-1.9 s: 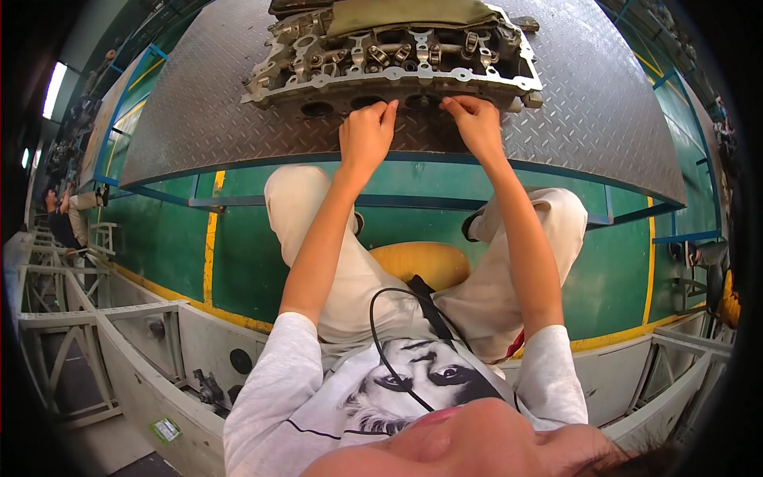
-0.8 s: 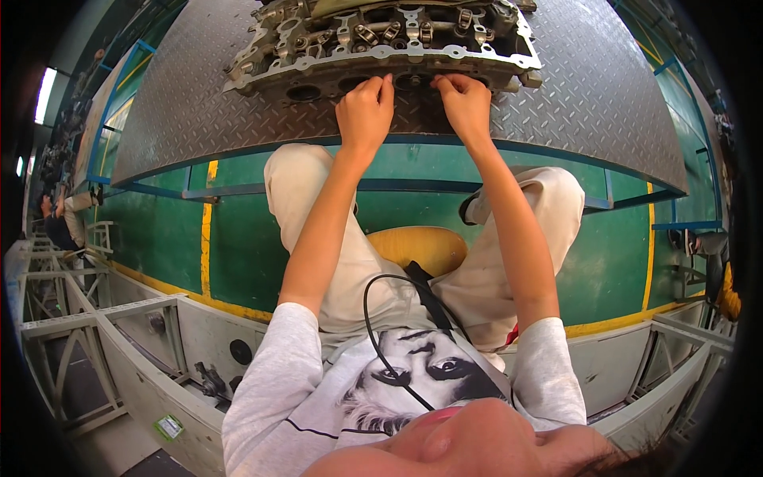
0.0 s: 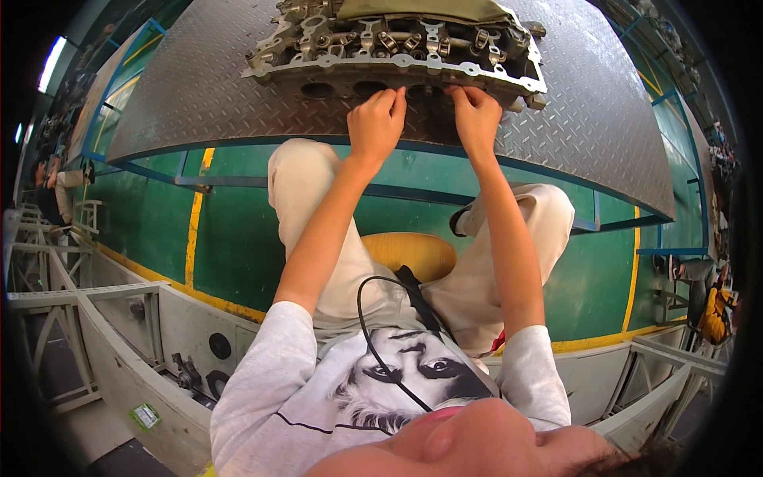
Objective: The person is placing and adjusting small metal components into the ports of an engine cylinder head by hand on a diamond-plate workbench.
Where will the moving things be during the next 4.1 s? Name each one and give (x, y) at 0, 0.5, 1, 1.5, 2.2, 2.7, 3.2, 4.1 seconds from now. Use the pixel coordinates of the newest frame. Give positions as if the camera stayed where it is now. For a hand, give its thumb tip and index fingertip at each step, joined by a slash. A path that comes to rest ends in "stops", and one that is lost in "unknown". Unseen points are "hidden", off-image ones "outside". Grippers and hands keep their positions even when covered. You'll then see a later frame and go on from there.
left hand: (403, 93)/(393, 109) (403, 90)/(394, 105) (402, 81)/(394, 99) (402, 90)/(392, 110) (402, 86)/(393, 107) (400, 83)/(391, 103) (397, 81)/(389, 97) (416, 93)/(419, 92)
right hand: (455, 89)/(453, 90) (450, 89)/(450, 96) (452, 86)/(448, 90) (455, 86)/(451, 90) (442, 85)/(439, 92) (434, 88)/(428, 98) (445, 87)/(435, 94) (443, 90)/(433, 96)

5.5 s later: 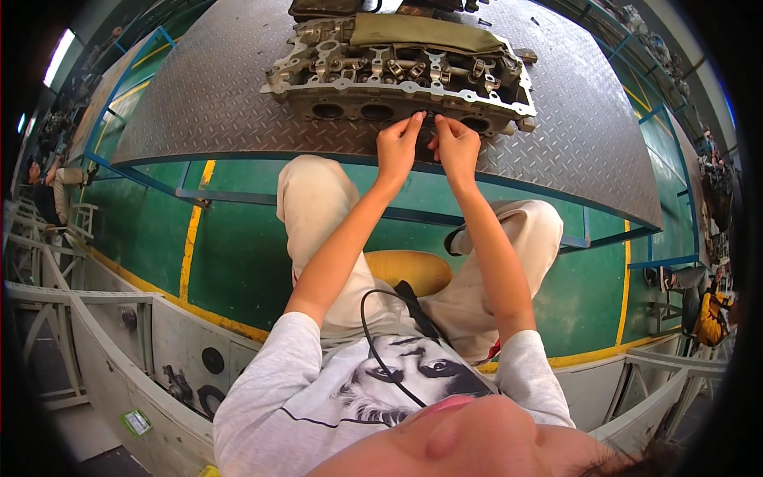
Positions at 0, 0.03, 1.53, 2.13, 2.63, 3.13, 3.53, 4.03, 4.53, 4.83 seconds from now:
left hand: (420, 118)/(420, 119) (420, 117)/(420, 118) (419, 116)/(419, 120) (420, 116)/(421, 121) (429, 114)/(428, 128) (422, 111)/(418, 125) (424, 118)/(422, 123) (420, 115)/(417, 114) (411, 110)/(413, 112) (403, 109)/(405, 117)

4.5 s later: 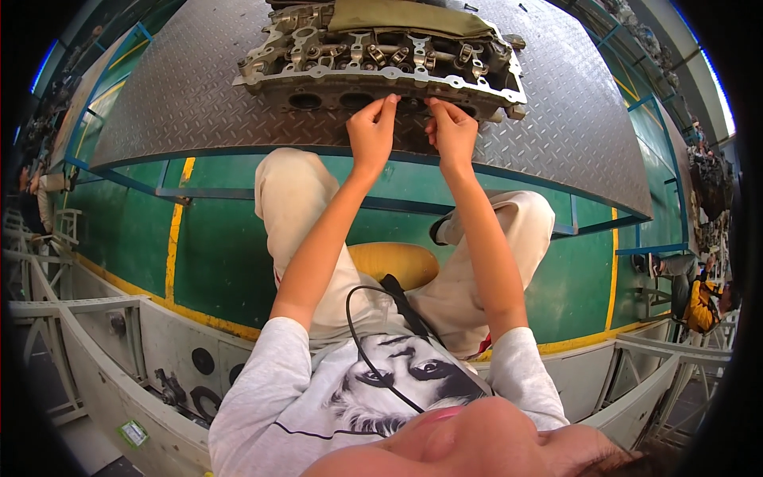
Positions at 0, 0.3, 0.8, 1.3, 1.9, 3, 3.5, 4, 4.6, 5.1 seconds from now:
left hand: (392, 98)/(394, 100) (384, 97)/(386, 105) (384, 98)/(379, 113) (389, 106)/(379, 122) (387, 105)/(383, 118) (393, 113)/(389, 125) (398, 121)/(393, 131) (392, 121)/(385, 135) (374, 105)/(379, 119) (364, 109)/(363, 118)
right hand: (434, 99)/(425, 100) (434, 105)/(427, 109) (430, 107)/(425, 108) (410, 114)/(409, 119) (398, 108)/(400, 115) (430, 100)/(433, 104) (423, 111)/(419, 115) (406, 116)/(407, 119) (407, 110)/(411, 111) (406, 106)/(412, 105)

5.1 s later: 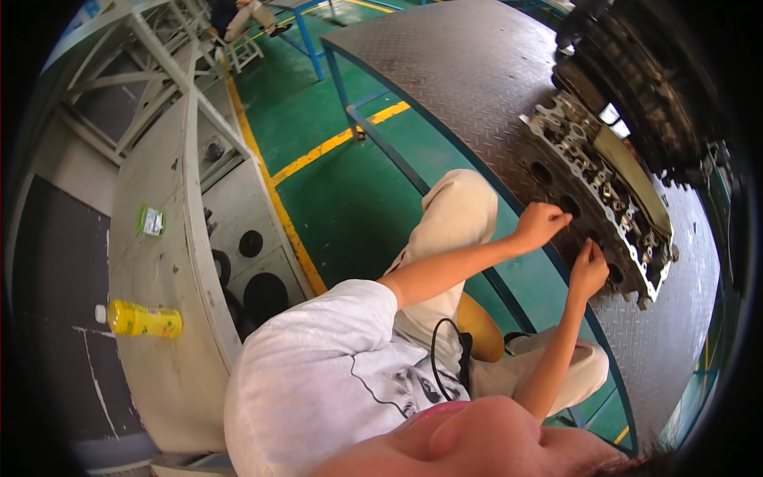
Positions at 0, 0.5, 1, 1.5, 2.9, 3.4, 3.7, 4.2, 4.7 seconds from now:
thin metal wire: hidden hidden hidden (554, 280) (521, 285) (521, 289) (520, 289) (529, 294) (541, 300)
left hand: (570, 216)/(562, 220) (552, 232)/(541, 240) (540, 234)/(524, 248) (529, 244)/(517, 258) (522, 279)/(507, 279) (522, 282)/(510, 282) (518, 285)/(509, 284) (526, 294)/(528, 290) (532, 296)/(530, 296)
right hand: (590, 238)/(592, 240) (583, 253)/(586, 254) (582, 271)/(580, 271) (567, 281)/(552, 284) (525, 290)/(514, 292) (524, 296)/(518, 304) (524, 299)/(520, 301) (550, 316)/(545, 319) (556, 318)/(547, 309)

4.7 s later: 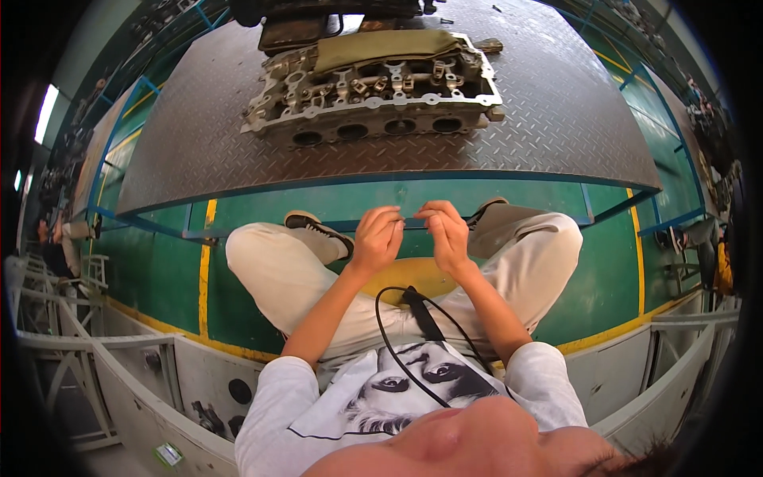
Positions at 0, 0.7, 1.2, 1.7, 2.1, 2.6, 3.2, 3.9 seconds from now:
left hand: (400, 222)/(400, 224) (397, 220)/(398, 226) (398, 221)/(400, 227) (375, 209)/(386, 221) (352, 197)/(368, 209) (361, 199)/(375, 212) (360, 198)/(375, 208) (374, 202)/(385, 213)
right hand: (434, 216)/(421, 218) (438, 202)/(426, 211) (432, 212)/(420, 216) (470, 193)/(452, 199) (488, 180)/(465, 187) (476, 183)/(456, 192) (473, 183)/(454, 194) (464, 185)/(444, 199)

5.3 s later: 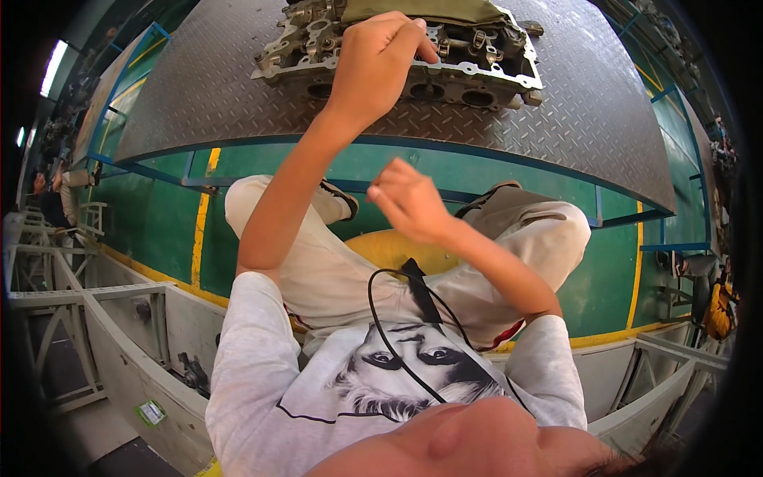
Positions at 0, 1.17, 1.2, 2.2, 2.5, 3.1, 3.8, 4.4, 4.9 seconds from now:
left hand: (413, 27)/(418, 55) (269, 87)/(281, 101) (269, 88)/(281, 101) (288, 92)/(303, 98) (294, 93)/(306, 96) (298, 93)/(311, 90) (302, 109)/(316, 118) (418, 104)/(431, 115) (420, 107)/(431, 116)
right hand: (384, 186)/(390, 194) (526, 111)/(505, 112) (526, 111)/(504, 110) (531, 102)/(528, 109) (530, 104)/(526, 109) (526, 108)/(511, 103) (471, 111)/(470, 130) (461, 99)/(449, 116) (458, 98)/(442, 113)

